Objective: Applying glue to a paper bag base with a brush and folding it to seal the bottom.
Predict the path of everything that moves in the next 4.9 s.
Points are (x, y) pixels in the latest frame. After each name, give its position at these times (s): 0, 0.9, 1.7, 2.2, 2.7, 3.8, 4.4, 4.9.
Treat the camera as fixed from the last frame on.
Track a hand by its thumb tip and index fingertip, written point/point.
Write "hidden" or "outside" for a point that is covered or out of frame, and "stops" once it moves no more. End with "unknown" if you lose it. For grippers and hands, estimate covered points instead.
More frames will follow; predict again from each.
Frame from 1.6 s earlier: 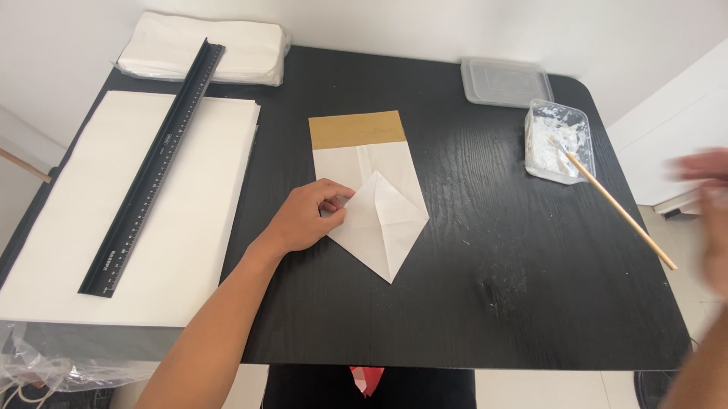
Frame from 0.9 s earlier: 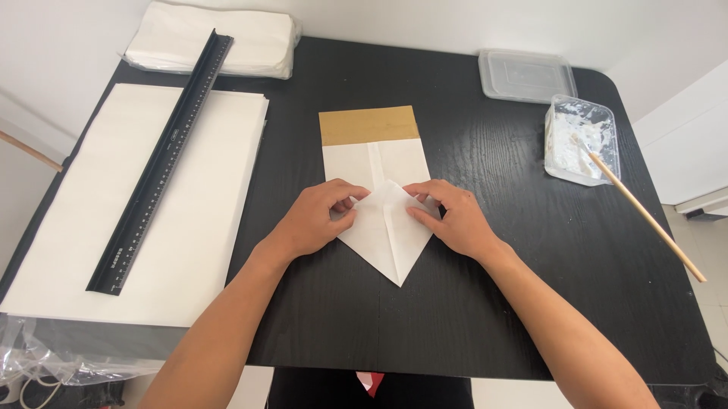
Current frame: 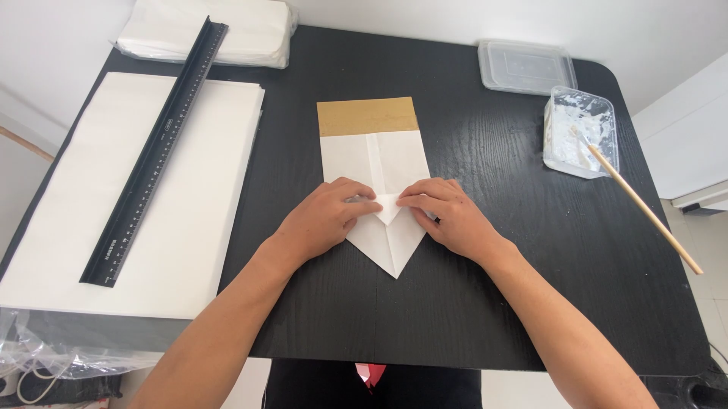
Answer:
left hand: (356, 209)/(376, 209) (365, 217)/(377, 227) (348, 199)/(358, 206) (353, 205)/(359, 212) (353, 207)/(358, 215) (366, 224)/(377, 232) (369, 223)/(378, 230) (365, 231)/(375, 226)
right hand: (412, 208)/(400, 205) (433, 203)/(409, 200) (414, 219)/(392, 226) (412, 220)/(393, 226) (411, 222)/(393, 227) (419, 216)/(397, 216) (434, 209)/(409, 207) (423, 248)/(407, 239)

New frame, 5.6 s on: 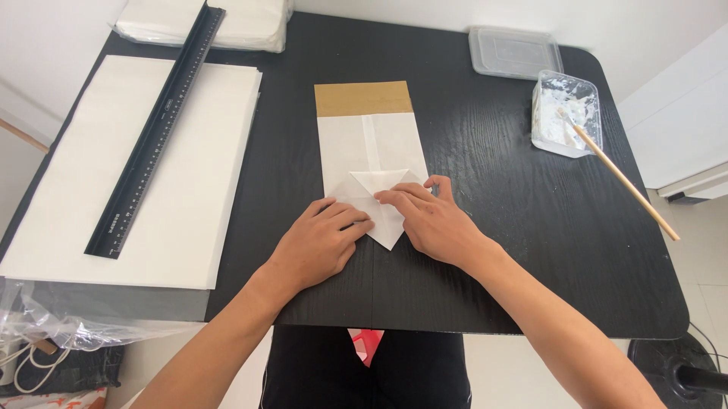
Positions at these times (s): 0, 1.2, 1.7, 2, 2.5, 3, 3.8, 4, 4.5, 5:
left hand: (353, 236)/(368, 228) (360, 219)/(376, 209) (362, 214)/(377, 208) (362, 213)/(377, 208) (367, 215)/(381, 211) (394, 224)/(402, 224) (366, 260)/(371, 256) (337, 236)/(350, 223) (355, 247)/(371, 244) (356, 252)/(371, 253)
right hand: (410, 210)/(381, 201) (424, 231)/(405, 225) (433, 230)/(414, 217) (436, 230)/(417, 217) (437, 232)/(415, 215) (441, 233)/(421, 217) (440, 233)/(417, 219) (438, 233)/(416, 220) (438, 234)/(415, 224) (433, 239)/(407, 230)

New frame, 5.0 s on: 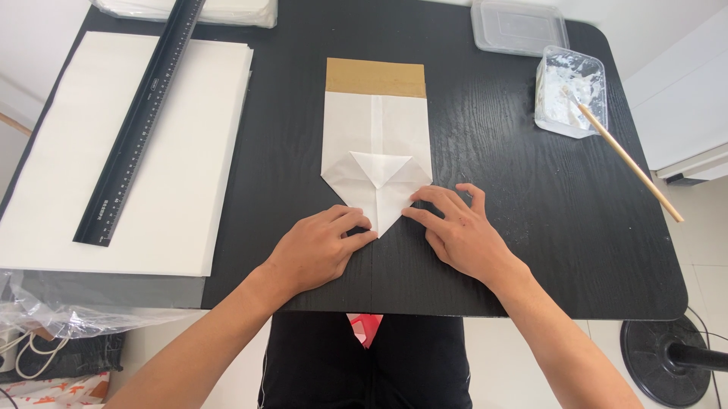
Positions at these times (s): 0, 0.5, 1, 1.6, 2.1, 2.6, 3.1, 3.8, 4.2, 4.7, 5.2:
white paper bag with brown band: (377, 141) (377, 141) (378, 141) (378, 140) (378, 141) (377, 146) (381, 174) (393, 214) (392, 221) (392, 218) (392, 215)
left hand: (354, 237)/(369, 238) (358, 236)/(374, 235) (357, 238)/(375, 242) (359, 239)/(375, 245) (358, 242)/(368, 244) (360, 245)/(367, 246) (391, 317)/(393, 251) (377, 317)/(368, 299) (374, 313)/(369, 314) (373, 315)/(371, 310) (407, 313)/(411, 301)
right hand: (433, 223)/(406, 214) (413, 247)/(388, 241) (423, 246)/(427, 247) (419, 219)/(446, 239) (387, 274)/(416, 281) (389, 265)/(387, 237) (393, 310)/(392, 264) (400, 317)/(406, 303) (412, 310)/(422, 302) (424, 308)/(425, 290) (413, 321)/(413, 300)

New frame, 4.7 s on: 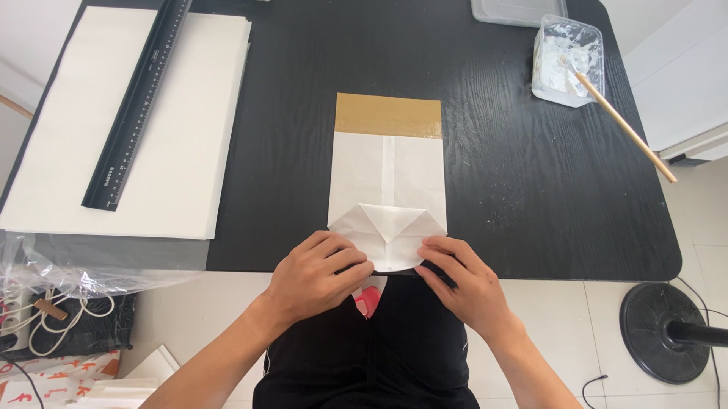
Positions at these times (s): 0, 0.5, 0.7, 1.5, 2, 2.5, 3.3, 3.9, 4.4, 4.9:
white paper bag with brown band: (388, 183) (388, 179) (388, 179) (391, 181) (391, 180) (390, 186) (390, 184) (386, 174) (381, 165) (381, 159)
left hand: (370, 276)/(368, 271) (403, 273)/(407, 261) (407, 275)/(409, 265) (406, 263)/(395, 265) (383, 271)/(370, 292) (366, 273)/(365, 265) (367, 272)/(368, 269) (364, 259)/(357, 255) (372, 239)/(371, 232) (371, 227)/(387, 207)
right hand: (419, 269)/(420, 251) (409, 281)/(409, 261) (409, 285)/(410, 259) (411, 286)/(409, 264) (413, 280)/(411, 266) (407, 278)/(417, 270) (422, 268)/(424, 265) (424, 254)/(427, 251) (420, 237)/(426, 238) (426, 226)/(429, 227)

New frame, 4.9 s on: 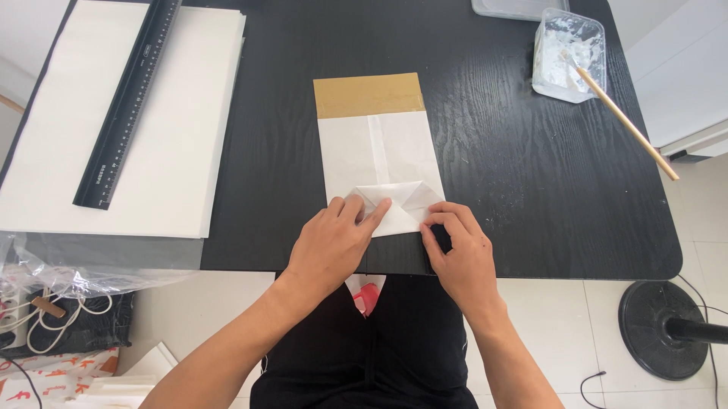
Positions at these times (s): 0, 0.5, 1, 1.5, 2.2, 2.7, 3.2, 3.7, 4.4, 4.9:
white paper bag with brown band: (378, 156) (375, 147) (367, 138) (378, 108) (379, 84) stops
wooden glue brush: (619, 114) (619, 114) (619, 114) (619, 114) (619, 114) (619, 114) (619, 114) (619, 114) (619, 114) (661, 68)
left hand: (367, 225)/(384, 205) (364, 216)/(386, 191) (370, 206)/(381, 186) (365, 169)/(382, 152) (366, 156)/(360, 156) (370, 163)/(366, 156) (384, 174)/(393, 158) (384, 174)/(394, 159) (379, 174)/(390, 155) (373, 168)/(382, 150)
right hand: (424, 225)/(426, 225) (369, 270)/(384, 222) (395, 247)/(422, 207) (403, 216)/(421, 180) (414, 159)/(409, 152) (471, 144)/(477, 132) (459, 171)/(453, 150) (423, 183)/(409, 174) (527, 153)/(549, 134) (647, 58)/(642, 65)

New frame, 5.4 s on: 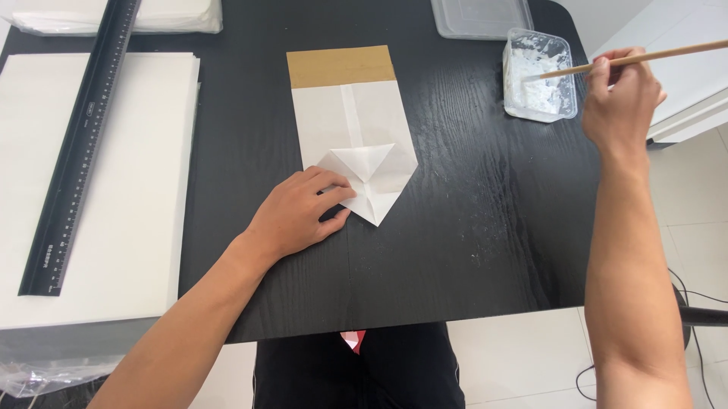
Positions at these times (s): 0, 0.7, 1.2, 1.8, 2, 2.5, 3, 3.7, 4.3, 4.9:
wooden glue brush: (628, 60) (620, 40) (616, 42) (616, 41) (613, 42) (616, 38) (619, 43) (624, 49) (616, 64) (562, 175)
left hand: (347, 208)/(349, 198) (345, 208)/(345, 205) (345, 205)/(345, 206) (343, 205)/(345, 206) (344, 205)/(344, 206) (344, 205)/(345, 206) (344, 206)/(345, 206) (345, 206)/(345, 206) (346, 208)/(346, 208) (352, 213)/(367, 197)
right hand: (603, 59)/(598, 69) (603, 53)/(588, 51) (583, 48)/(579, 55) (587, 46)/(582, 48) (587, 46)/(581, 49) (590, 46)/(586, 46) (600, 50)/(598, 49) (617, 48)/(612, 50) (679, 50)/(676, 59) (572, 165)/(562, 175)

